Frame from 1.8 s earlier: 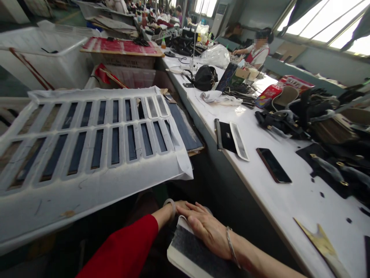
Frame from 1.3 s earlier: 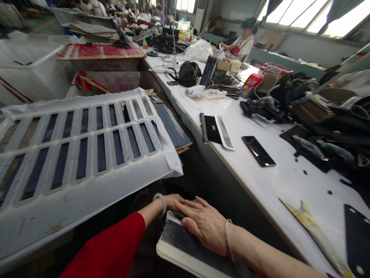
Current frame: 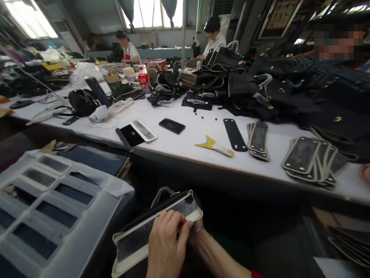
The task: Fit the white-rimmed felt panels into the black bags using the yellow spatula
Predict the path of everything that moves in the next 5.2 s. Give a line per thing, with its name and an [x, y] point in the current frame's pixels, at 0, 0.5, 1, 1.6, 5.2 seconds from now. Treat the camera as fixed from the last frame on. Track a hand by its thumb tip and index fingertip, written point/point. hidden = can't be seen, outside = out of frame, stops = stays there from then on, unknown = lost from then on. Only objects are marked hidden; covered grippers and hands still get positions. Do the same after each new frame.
black bag with white-rimmed base: [155, 233] [156, 224] [157, 229] [156, 233] [178, 213]
left hand: [187, 220]/[186, 230] [185, 216]/[185, 229] [186, 216]/[185, 226] [179, 223]/[184, 223] [197, 218]/[205, 211]

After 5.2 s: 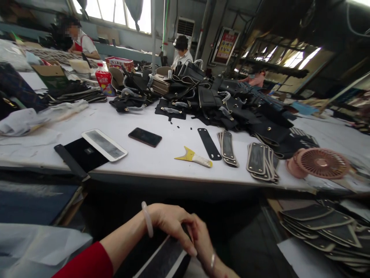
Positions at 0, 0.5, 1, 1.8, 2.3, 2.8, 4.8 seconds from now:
black bag with white-rimmed base: [165, 261] outside [158, 268] [165, 258] [165, 260] [158, 262] [162, 269]
yellow spatula: [193, 158] [189, 156] [204, 262] [197, 262] [194, 264] [183, 263] hidden
left hand: [194, 265]/[197, 243] [184, 254]/[196, 237] [191, 257]/[199, 222] [188, 250]/[200, 216] [185, 245]/[199, 213] [191, 229]/[196, 204] [179, 227]/[182, 237]
right hand: [189, 204]/[188, 212] [193, 163]/[192, 161] [205, 256]/[209, 268] [198, 250]/[203, 269] [191, 250]/[193, 270] [183, 241]/[180, 273] unknown

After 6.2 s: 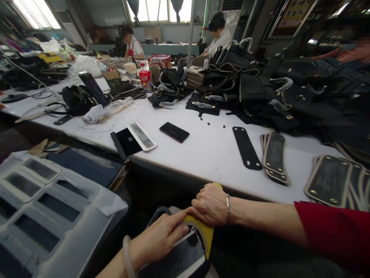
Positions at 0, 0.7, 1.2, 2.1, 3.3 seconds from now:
black bag with white-rimmed base: [176, 255] outside outside outside outside
yellow spatula: [203, 225] [203, 245] [189, 211] [168, 231] [107, 263]
left hand: [188, 228]/[195, 217] [188, 239]/[198, 229] outside/[111, 263] outside outside
right hand: [187, 209]/[200, 210] [190, 222]/[202, 230] [181, 227]/[186, 226] [164, 237]/[170, 224] outside/[102, 257]

